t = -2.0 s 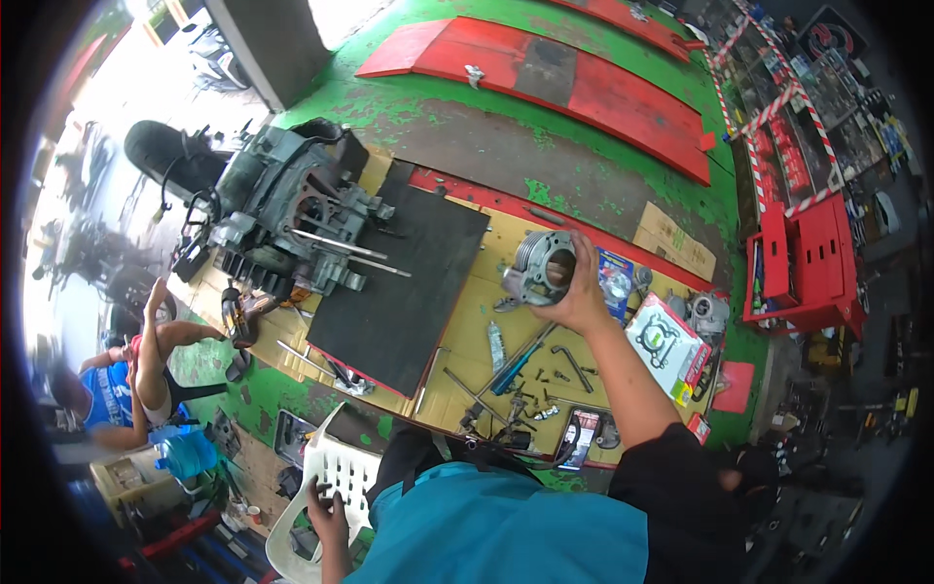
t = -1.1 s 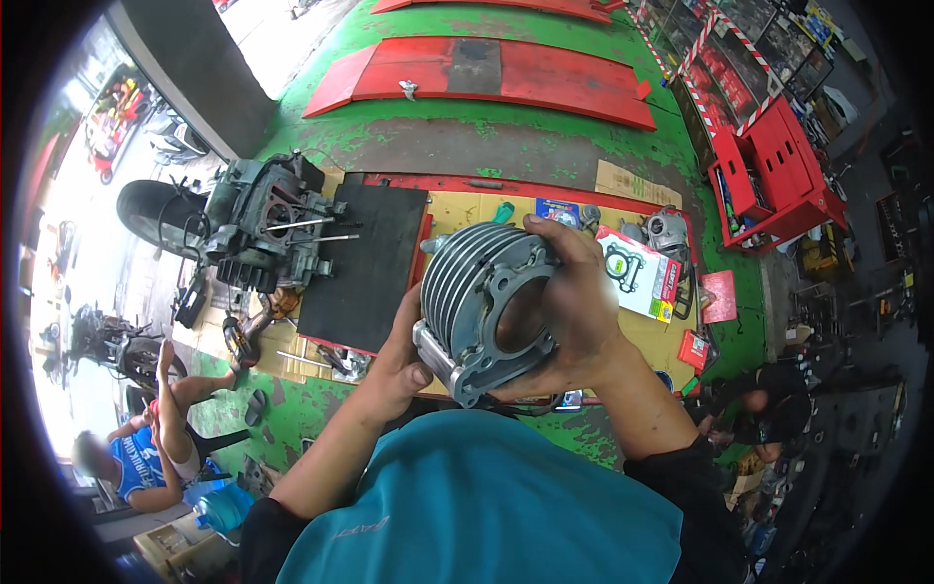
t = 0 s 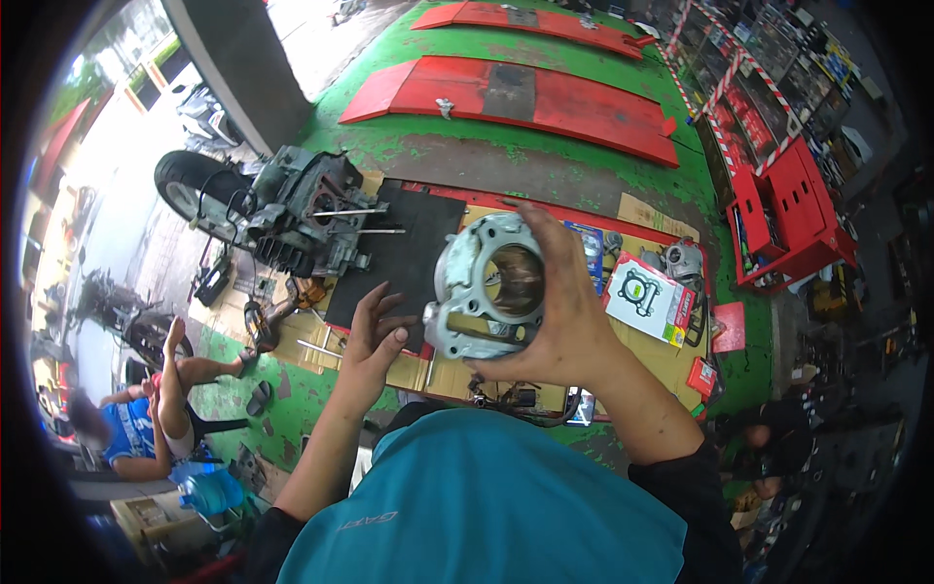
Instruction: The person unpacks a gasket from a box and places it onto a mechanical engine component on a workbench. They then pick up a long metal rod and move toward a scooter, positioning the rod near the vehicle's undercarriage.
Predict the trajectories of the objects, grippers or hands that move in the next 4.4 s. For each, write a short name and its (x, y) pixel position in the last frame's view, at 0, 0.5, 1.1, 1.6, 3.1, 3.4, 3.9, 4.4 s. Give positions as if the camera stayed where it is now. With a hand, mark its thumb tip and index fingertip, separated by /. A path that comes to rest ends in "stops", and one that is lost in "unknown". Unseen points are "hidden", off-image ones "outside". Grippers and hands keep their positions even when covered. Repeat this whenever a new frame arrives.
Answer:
silver finned engine cylinder block: (489, 288) (466, 307) (504, 264) (504, 278) (512, 267) stops
red and white gasket package: (649, 301) (649, 301) (649, 301) (649, 301) (647, 301) (659, 300) (562, 340) (444, 388)
left hand: (405, 333)/(384, 285) (346, 404)/(320, 380) (354, 504)/(353, 501) (354, 488)/(351, 487) (331, 442)/(329, 436) (351, 415)/(350, 405) (501, 327)/(505, 312) (402, 383)/(404, 374)
right hand: (481, 351)/(525, 208) (470, 344)/(486, 259) (507, 289)/(517, 233) (506, 306)/(512, 250) (649, 319)/(643, 319) (654, 327)/(655, 324) (567, 389)/(580, 375) (582, 413)/(577, 414)

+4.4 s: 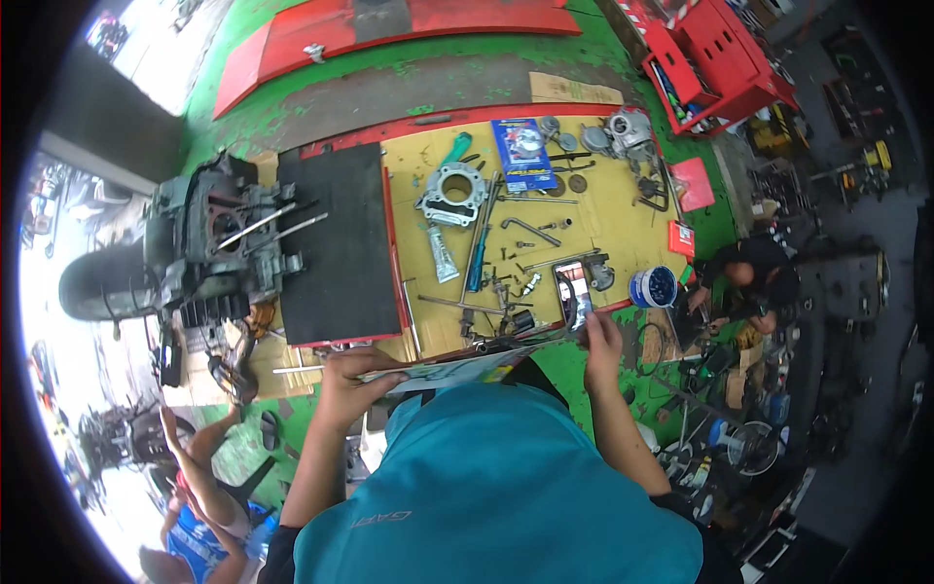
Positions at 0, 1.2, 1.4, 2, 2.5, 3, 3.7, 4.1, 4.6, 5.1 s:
red and white gasket package: (452, 366) (362, 409) (335, 393) (285, 459) (311, 418) (588, 264) (616, 231) (612, 226) (602, 219) (592, 222)
green utility knife: (457, 149) (526, 155) (562, 204) (535, 280) (538, 300) (669, 291) (675, 245) (640, 201) (622, 196) (618, 192)
left hand: (402, 375)/(400, 364) (301, 433)/(294, 427) (269, 396)/(263, 390) (239, 454)/(235, 450) (257, 406)/(250, 398) (527, 227)/(515, 199) (615, 197)/(618, 182) (621, 257)/(613, 229) (593, 253)/(600, 229) (607, 253)/(606, 223)
right hand: (589, 319)/(583, 320) (540, 172)/(544, 152) (568, 224)/(578, 207) (547, 300)/(547, 297) (550, 314)/(543, 308) (665, 312)/(649, 291) (670, 260)/(670, 252) (642, 220)/(634, 197) (631, 213)/(615, 193) (629, 208)/(611, 192)

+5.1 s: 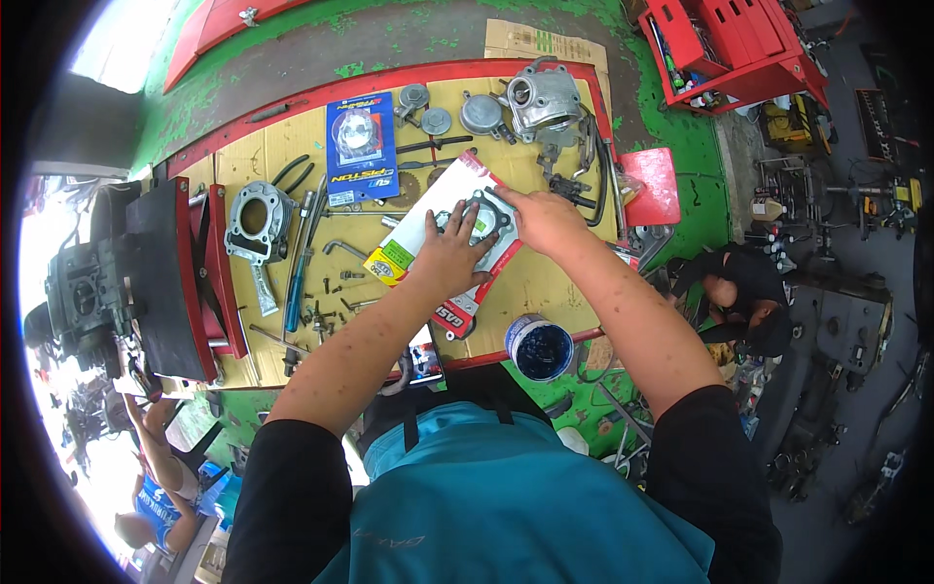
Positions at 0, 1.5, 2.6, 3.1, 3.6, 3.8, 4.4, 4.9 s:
red and white gasket package: (450, 244) hidden (463, 240) (466, 234) (466, 234) (469, 236) stops
green utility knife: (501, 197) (522, 217) hidden hidden (493, 271) (492, 274) (482, 286) (478, 296)
right hand: (525, 218)/(501, 191) (553, 239)/(525, 213) (511, 263)/(526, 237) (498, 273)/(522, 246) (484, 291)/(500, 269) (483, 294)/(498, 274) (469, 308)/(481, 299) (472, 314)/(481, 299)

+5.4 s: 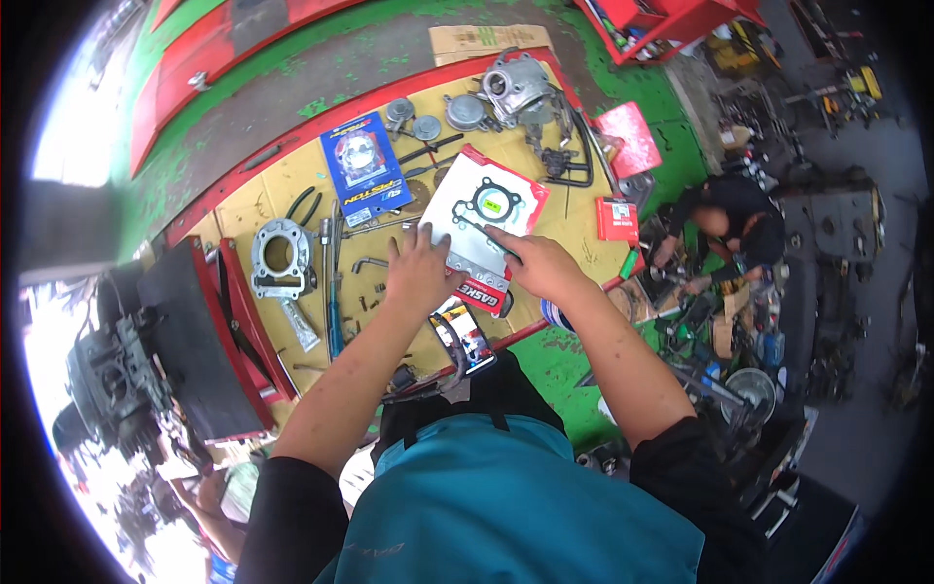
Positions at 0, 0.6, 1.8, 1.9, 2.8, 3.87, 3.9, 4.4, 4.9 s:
green utility knife: (499, 242) (463, 237) (493, 243) (493, 241) (530, 254) hidden hidden hidden hidden
right hand: (510, 260)/(490, 230) (494, 254)/(461, 228) (516, 248)/(486, 238) (520, 248)/(490, 239) (552, 259)/(518, 244) (482, 181)/(457, 214) (481, 180)/(458, 213) (480, 162)/(458, 199) (498, 162)/(466, 188)

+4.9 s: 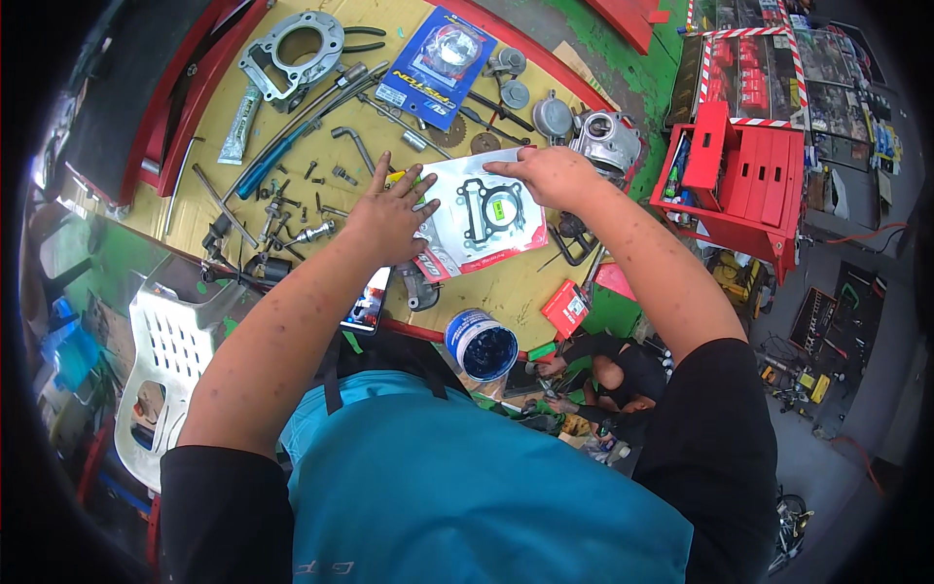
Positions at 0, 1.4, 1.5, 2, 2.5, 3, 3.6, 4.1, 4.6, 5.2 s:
red and white gasket package: (473, 215) hidden hidden (465, 213) (464, 209) hidden hidden (458, 202) (467, 208) (479, 216)
green utility knife: hidden (543, 196) (540, 191) (539, 193) (538, 194) (535, 214) (535, 209) (529, 202) (528, 245) (526, 289)
right hand: (538, 179)/(492, 170) (559, 216)/(543, 186) (554, 212)/(537, 182) (551, 201)/(527, 181) (555, 216)/(533, 185) (540, 236)/(535, 204) (536, 225)/(536, 194) (530, 230)/(533, 197) (530, 240)/(532, 205) (524, 301)/(536, 285)

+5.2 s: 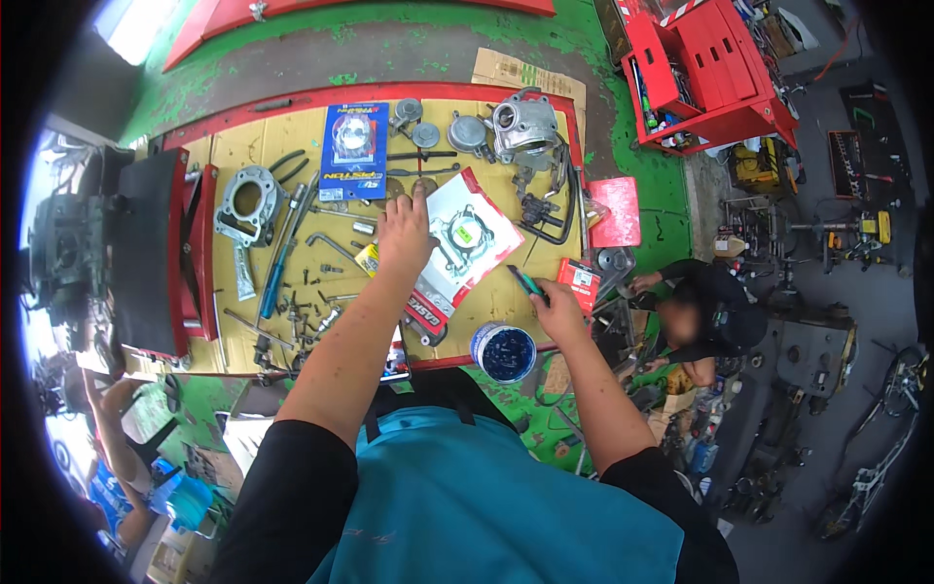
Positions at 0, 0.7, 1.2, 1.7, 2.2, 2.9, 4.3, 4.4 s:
red and white gasket package: (452, 245) (345, 255) (251, 306) (257, 323) (282, 329) (272, 323) (198, 323) (198, 323)
left hand: (434, 242)/(418, 195) (339, 291)/(334, 252) (266, 352)/(267, 324) (254, 346)/(251, 317) (275, 350)/(275, 329) (253, 343)/(263, 329) (224, 350)/(229, 317) (225, 352)/(231, 318)
right hand: (533, 295)/(538, 276) (342, 315)/(363, 249) (290, 355)/(295, 334) (286, 367)/(298, 359) (304, 382)/(312, 374) (281, 399)/(295, 399) (239, 352)/(266, 347) (235, 345)/(263, 344)

